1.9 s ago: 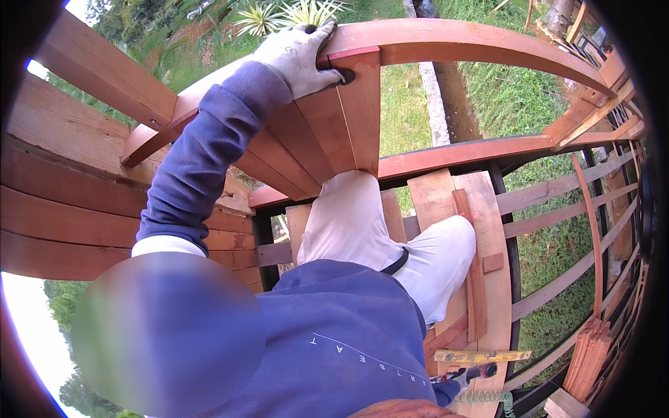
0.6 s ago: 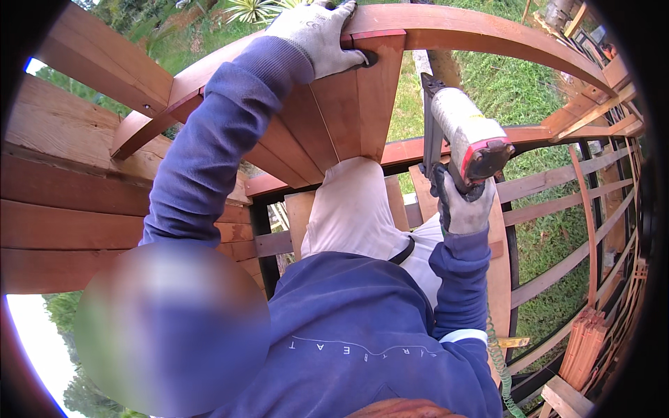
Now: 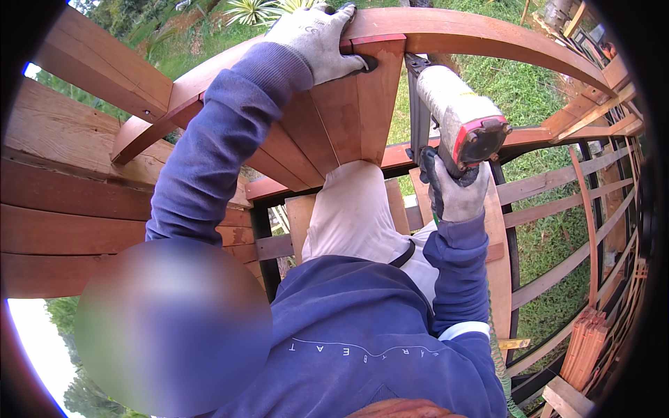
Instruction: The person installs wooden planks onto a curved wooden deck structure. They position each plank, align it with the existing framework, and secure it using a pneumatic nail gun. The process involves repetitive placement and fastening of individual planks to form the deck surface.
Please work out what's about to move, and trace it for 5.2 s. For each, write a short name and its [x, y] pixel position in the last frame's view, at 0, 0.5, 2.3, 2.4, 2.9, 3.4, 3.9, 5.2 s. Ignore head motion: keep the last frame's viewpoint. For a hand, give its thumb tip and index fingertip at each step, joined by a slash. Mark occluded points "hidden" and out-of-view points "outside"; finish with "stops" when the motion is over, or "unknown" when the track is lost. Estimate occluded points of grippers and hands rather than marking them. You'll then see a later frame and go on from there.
pneumatic nail gun: [455, 115] [453, 119] [421, 131] [418, 130] [405, 128] [516, 155] [396, 204] hidden
left hand: [362, 60]/[343, 2] [361, 59]/[344, 2] [362, 36]/[350, 10] [360, 34]/[354, 12] [356, 26]/[352, 9] [365, 63]/[354, 4] [365, 61]/[346, 8] [363, 60]/[345, 6]
right hand: [430, 160]/[449, 148] [426, 164]/[447, 143] [398, 171]/[421, 137] [398, 170]/[420, 138] [393, 174]/[418, 138] [498, 186]/[495, 179] [401, 211]/[392, 203] unknown

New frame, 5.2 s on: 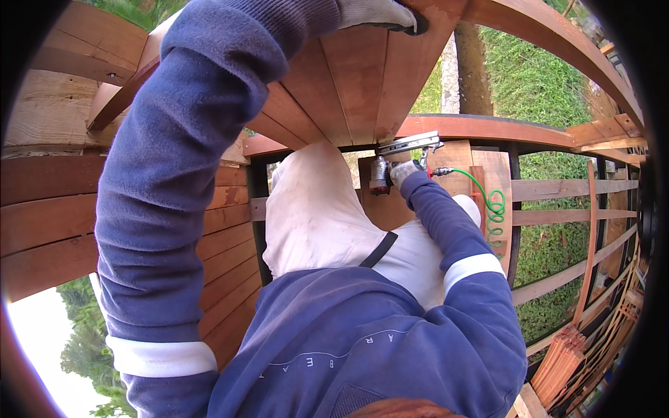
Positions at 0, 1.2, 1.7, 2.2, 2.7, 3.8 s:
pneumatic nail gun: hidden [480, 177] [470, 321] [424, 343] [420, 341] hidden
left hand: [405, 13]/outside outside outside outside outside outside

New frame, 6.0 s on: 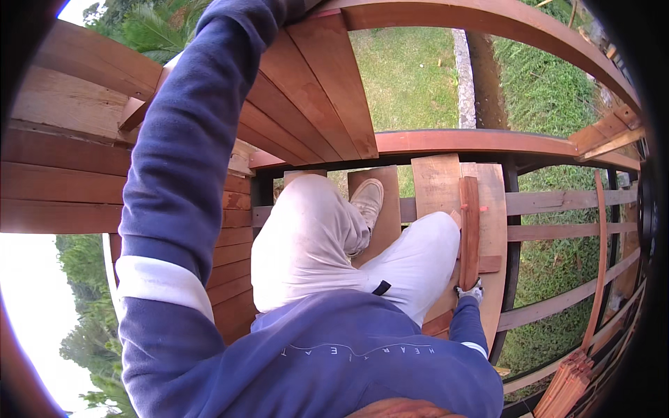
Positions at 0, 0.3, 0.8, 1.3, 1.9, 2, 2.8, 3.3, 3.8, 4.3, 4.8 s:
reddish wooden plank with dark patches: [439, 324] [442, 322] [563, 254] [620, 238] [437, 83] [429, 84] [497, 105] [569, 328] [549, 219] [524, 202] [489, 246]
left hand: outside outside outside/[343, 2] outside/[348, 0] outside outside outside outside outside outside outside
right hand: [455, 291]/[480, 280] [461, 294]/[477, 284] [507, 297]/[517, 288] [577, 228]/[595, 225] [422, 123]/[422, 114] [417, 122]/[417, 114] [437, 142]/[439, 136] [553, 320]/[566, 323] [514, 270]/[547, 269] [501, 261]/[535, 254] [470, 278]/[495, 274]

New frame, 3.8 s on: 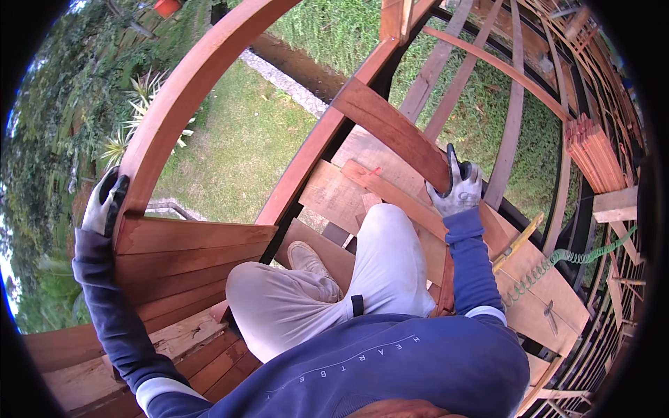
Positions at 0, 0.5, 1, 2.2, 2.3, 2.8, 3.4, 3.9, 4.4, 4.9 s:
reddish wooden plank with dark patches: [395, 133] [365, 149] [404, 187] [396, 188] stops
wooden plank with red-painted end: [395, 196] [395, 196] [395, 196] [388, 180] [359, 154] [201, 152] [185, 208] [189, 203] [200, 191] [205, 186]
left hand: [119, 186]/[117, 170] [124, 182]/[119, 169] [116, 184]/[114, 168] [132, 184]/[124, 168] [133, 183]/[125, 167] [131, 184]/[132, 164] [139, 190]/[131, 167] [150, 216]/[122, 156] [147, 207]/[123, 155] [142, 213]/[119, 159]
right hand: [434, 182]/[451, 150] [420, 188]/[433, 152] [427, 215]/[439, 188] [448, 201]/[455, 195] [449, 183]/[454, 171] [296, 170]/[291, 155] [257, 198]/[248, 193] stops

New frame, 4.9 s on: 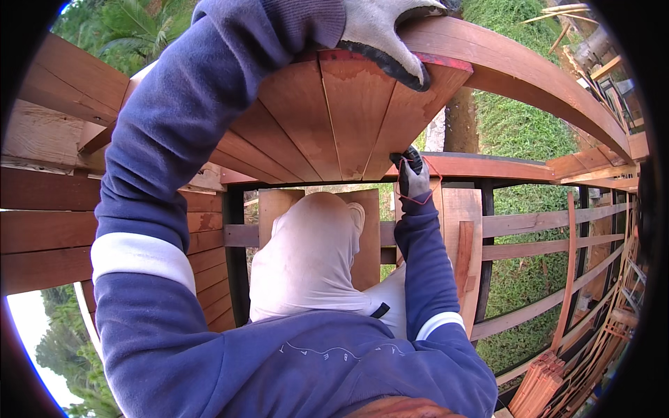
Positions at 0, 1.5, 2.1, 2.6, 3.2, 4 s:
wooden plank with red-painted end: [413, 113] [402, 120] [404, 119] [403, 122] [348, 113] [392, 109]
left hand: [415, 80]/[428, 3] [392, 84]/outside [391, 87]/outside [394, 81]/outside [351, 40]/outside [396, 82]/outside
right hand: [401, 158]/[398, 144] [398, 155]/[397, 139] [397, 155]/[396, 140] [409, 163]/[414, 145] [396, 325]/[394, 326] [413, 355]/[418, 365]

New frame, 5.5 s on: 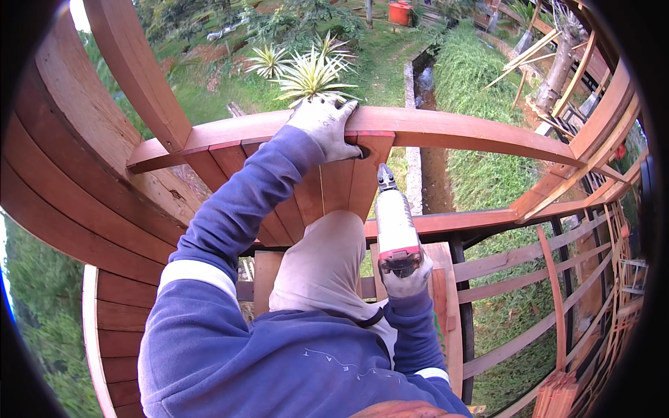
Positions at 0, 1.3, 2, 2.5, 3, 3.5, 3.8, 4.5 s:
pneumatic nail gun: [396, 225] [410, 212] [403, 202] [419, 248] [364, 272] [358, 259] stops
left hand: [359, 151]/[353, 100] [353, 153]/[352, 99] [355, 151]/[352, 100] [362, 216]/[371, 199] [348, 227]/[344, 223] [352, 227]/[348, 225] stops
right hand: [382, 260]/[407, 230] [388, 242]/[412, 219] [384, 236]/[409, 212] [413, 269]/[424, 250] [370, 283]/[365, 270] [361, 269]/[353, 260] [363, 268]/[358, 259] [365, 265]/[359, 256]

